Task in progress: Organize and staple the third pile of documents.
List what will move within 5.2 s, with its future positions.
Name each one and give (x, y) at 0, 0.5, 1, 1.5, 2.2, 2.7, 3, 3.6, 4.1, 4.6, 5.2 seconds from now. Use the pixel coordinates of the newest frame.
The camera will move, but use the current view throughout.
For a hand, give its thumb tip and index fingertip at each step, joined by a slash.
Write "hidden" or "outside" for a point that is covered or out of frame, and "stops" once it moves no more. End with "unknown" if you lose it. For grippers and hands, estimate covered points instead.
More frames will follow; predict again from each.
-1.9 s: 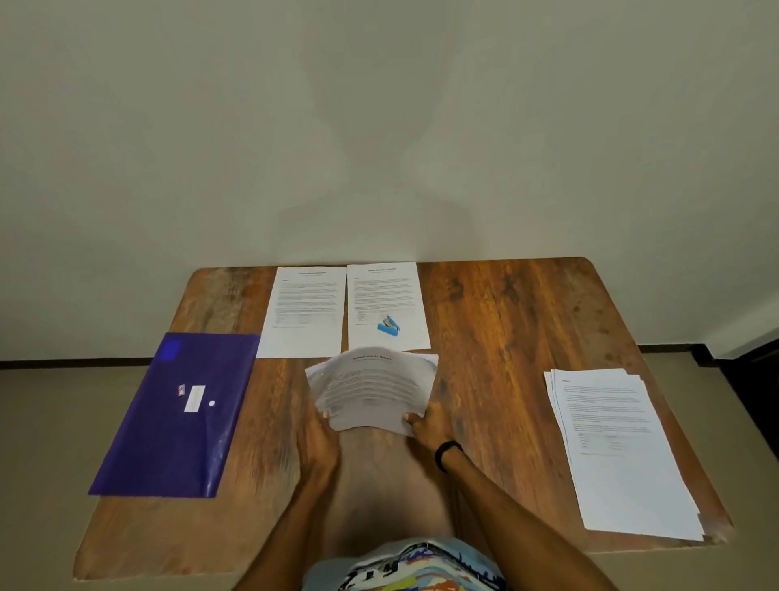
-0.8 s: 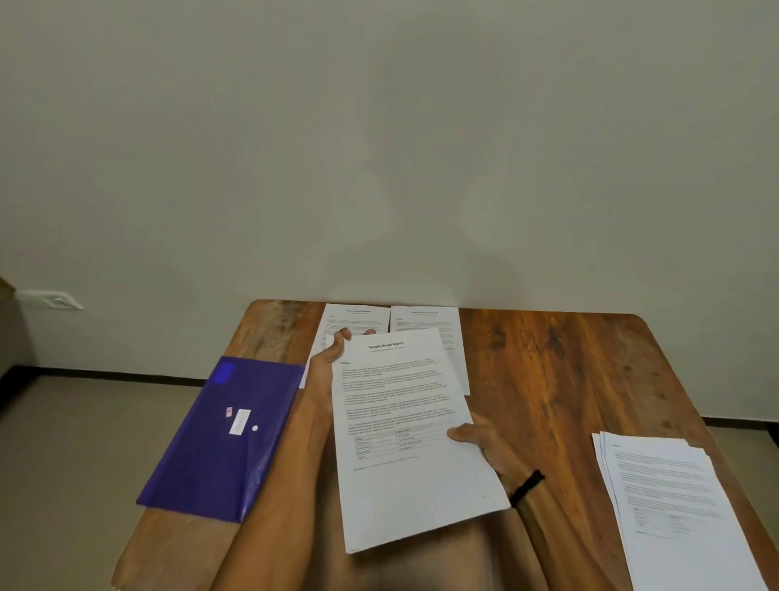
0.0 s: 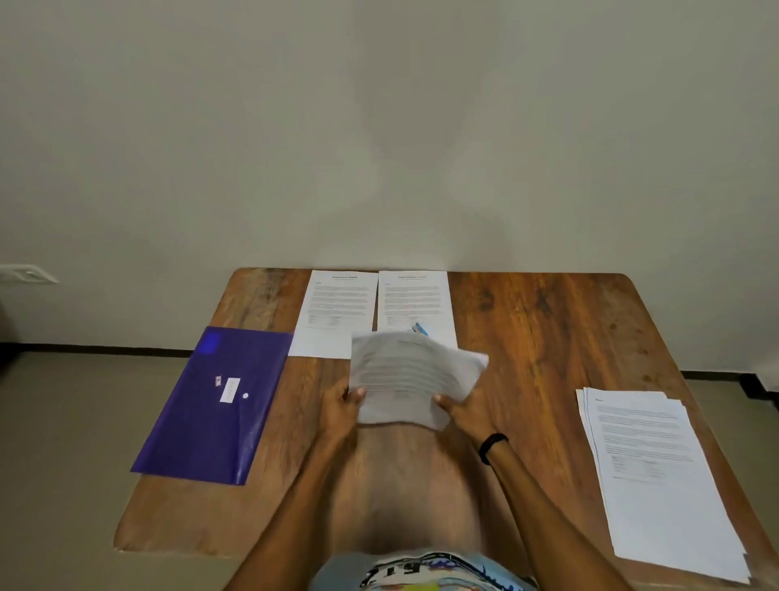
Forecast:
set of printed report pages: (408, 380) (403, 386) (399, 398) (397, 396) (392, 413) (393, 421) (394, 419) (396, 407) (393, 395) (389, 402) (372, 394)
left hand: (364, 389)/(368, 379) (365, 402)/(381, 394) (376, 412)/(389, 413) (366, 406)/(372, 396) (328, 324)/(341, 320) (331, 313)/(338, 331) (324, 319)/(349, 325) (331, 331)/(347, 340) (353, 349)/(355, 344) (354, 351)/(360, 342) (328, 354)/(333, 349)
right hand: (434, 398)/(441, 382) (440, 401)/(446, 383) (431, 417)/(432, 402) (433, 410)/(432, 402) (426, 412)/(414, 390) (418, 399)/(407, 384) (420, 397)/(412, 380) (424, 392)/(417, 378) (426, 375)/(422, 372) (450, 315)/(447, 314) (408, 397)/(407, 384)

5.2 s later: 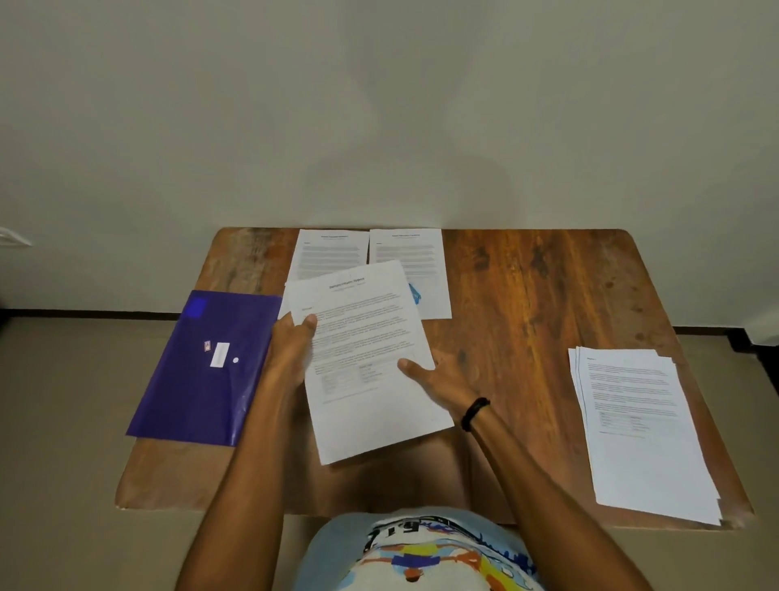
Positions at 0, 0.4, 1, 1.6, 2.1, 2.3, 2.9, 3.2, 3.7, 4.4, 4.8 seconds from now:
set of printed report pages: (363, 358) (357, 367) (351, 357) (339, 373) (349, 376) (349, 381) (346, 382) (344, 381) (344, 381) (344, 381) (368, 375)
small blue stapler: (415, 294) (415, 294) (405, 293) (409, 297) (416, 314) (412, 315) (417, 317) (416, 317) (412, 318) (445, 387) (434, 411)
left hand: (316, 318)/(322, 313) (313, 327)/(310, 317) (314, 328)/(315, 335) (334, 323)/(331, 329) (368, 337)/(367, 329) (370, 338)/(368, 334) (370, 340)/(369, 330) (370, 338)/(370, 326) (372, 338)/(372, 325) (339, 325)/(334, 330) (339, 320)/(340, 312)
right hand: (399, 361)/(399, 347) (401, 362)/(404, 369) (406, 299)/(413, 287) (401, 307)/(401, 297) (409, 326)/(408, 312) (405, 328)/(403, 300) (407, 324)/(402, 303) (407, 326)/(402, 304) (405, 317)/(404, 311) (439, 394)/(444, 389) (430, 389)/(450, 391)

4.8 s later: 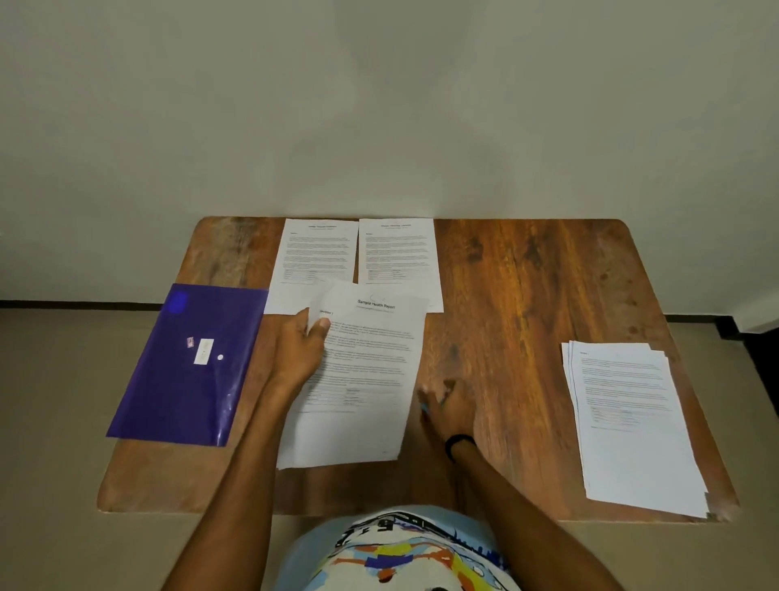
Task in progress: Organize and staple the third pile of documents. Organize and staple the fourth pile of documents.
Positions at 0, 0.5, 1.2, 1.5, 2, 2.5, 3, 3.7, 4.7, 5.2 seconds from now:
set of printed report pages: (355, 375) (418, 346) (500, 270) (495, 266) stops
small blue stapler: (425, 408) (427, 412) (431, 417) (431, 417) (428, 409) (493, 285) (502, 276) stops
loose stack of printed papers: (632, 424) (632, 424) (632, 424) (632, 424) (632, 424) (632, 424) (622, 427) (584, 417) (367, 416) (366, 421)
left hand: (324, 320)/(326, 311) (389, 318)/(386, 311) (469, 288)/(463, 277) (468, 301)/(459, 293) (413, 333)/(418, 333) (429, 338)/(433, 346) (539, 382)/(537, 381) (548, 401)/(537, 397) (334, 409)/(306, 391) unknown
right hand: (420, 386)/(441, 388) (463, 361)/(460, 353) (535, 277)/(535, 272) (523, 276)/(537, 271) (427, 399)/(439, 381) (503, 269)/(510, 274) (606, 359)/(609, 361) (614, 396)/(660, 409) (417, 413)/(412, 408) (398, 381)/(403, 350)

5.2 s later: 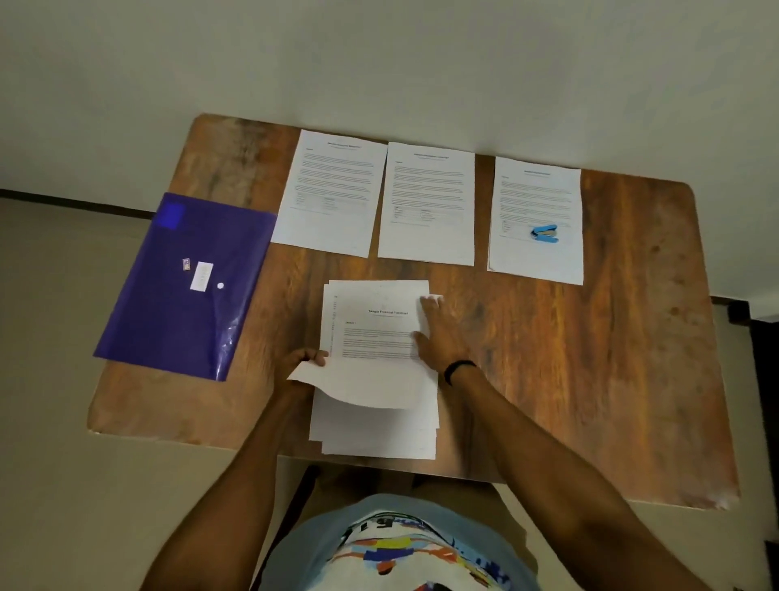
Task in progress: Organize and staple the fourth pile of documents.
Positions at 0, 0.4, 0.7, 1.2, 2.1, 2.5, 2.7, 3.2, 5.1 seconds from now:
loose stack of printed papers: (390, 376) (383, 377) (377, 378) (378, 366) (371, 367) (374, 369) (367, 367) (350, 385) (330, 380)
printed sheet with title: (383, 331) (379, 336) (392, 340) (528, 383) (534, 379) stops
right hand: (417, 337)/(426, 304) (413, 339)/(407, 312) (418, 344)/(434, 316) (559, 343)/(606, 332) (395, 332)/(397, 315) (408, 321)/(416, 313) (401, 335)/(420, 302) (374, 340)/(389, 317) (378, 353)/(379, 335)

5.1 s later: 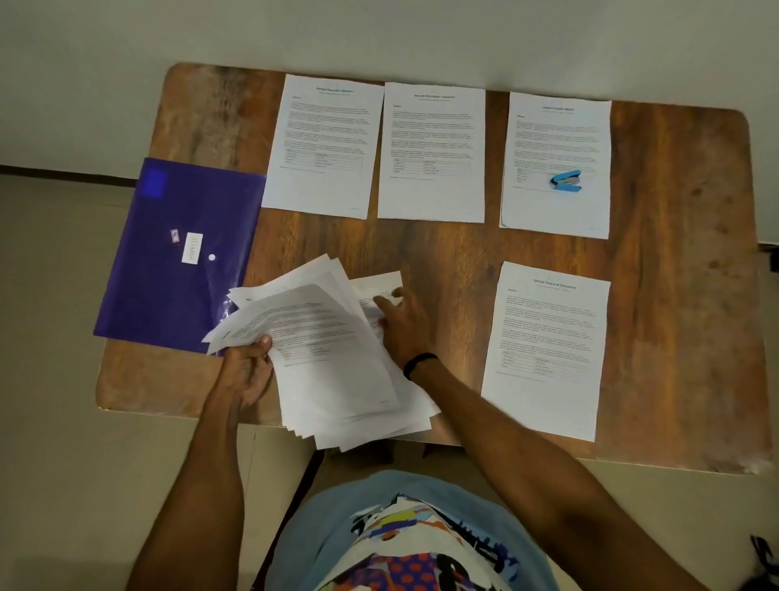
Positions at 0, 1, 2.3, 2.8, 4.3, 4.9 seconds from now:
printed sheet with title: (547, 347) (547, 347) (560, 322) (552, 335) (547, 342) (552, 346)
printed sheet: (380, 292) (510, 349) (488, 305) hidden hidden hidden
printed sheet: hidden hidden hidden hidden (354, 332) (395, 311)
left hand: (272, 345)/(271, 323) (480, 324)/(472, 319) (470, 316)/(460, 314) (501, 321)/(485, 320) (348, 332)/(317, 299) (357, 300)/(353, 294)
right hand: (381, 321)/(382, 302) (563, 325)/(555, 318) (625, 299)/(633, 285) (580, 274)/(585, 266) (367, 307)/(363, 265) (491, 287)/(516, 269)

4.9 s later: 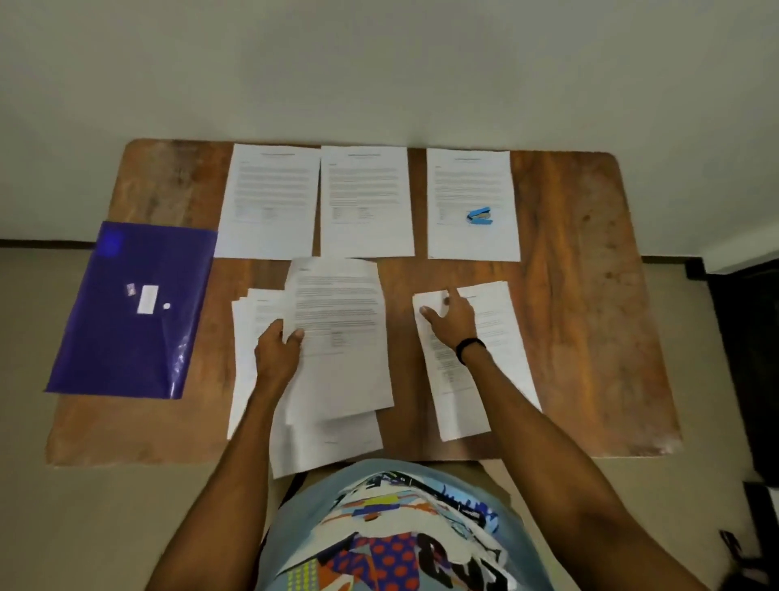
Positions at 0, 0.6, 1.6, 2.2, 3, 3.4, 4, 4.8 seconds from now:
loose stack of printed papers: (253, 366) (253, 366) (253, 366) (253, 366) (253, 366) (253, 366) (279, 372) (265, 363)
printed sheet with title: (477, 356) (481, 356) (554, 350) (444, 354) (489, 338) (494, 332) stops
printed sheet: (337, 338) (374, 349) (397, 353) hidden hidden hidden hidden hidden
printed sheet: hidden hidden hidden hidden hidden hidden (346, 385) (409, 338)
left hand: (301, 331)/(298, 327) (338, 346)/(328, 339) (364, 346)/(359, 339) (405, 335)/(403, 331) (380, 334)/(369, 328) (345, 349)/(313, 343) (267, 356)/(262, 358) (303, 347)/(281, 341)
right hand: (422, 309)/(444, 292) (472, 304)/(508, 268) (553, 317)/(529, 304) (455, 313)/(458, 301) (511, 320)/(523, 311) (439, 323)/(449, 307) (354, 353)/(352, 356) (460, 325)/(458, 320)

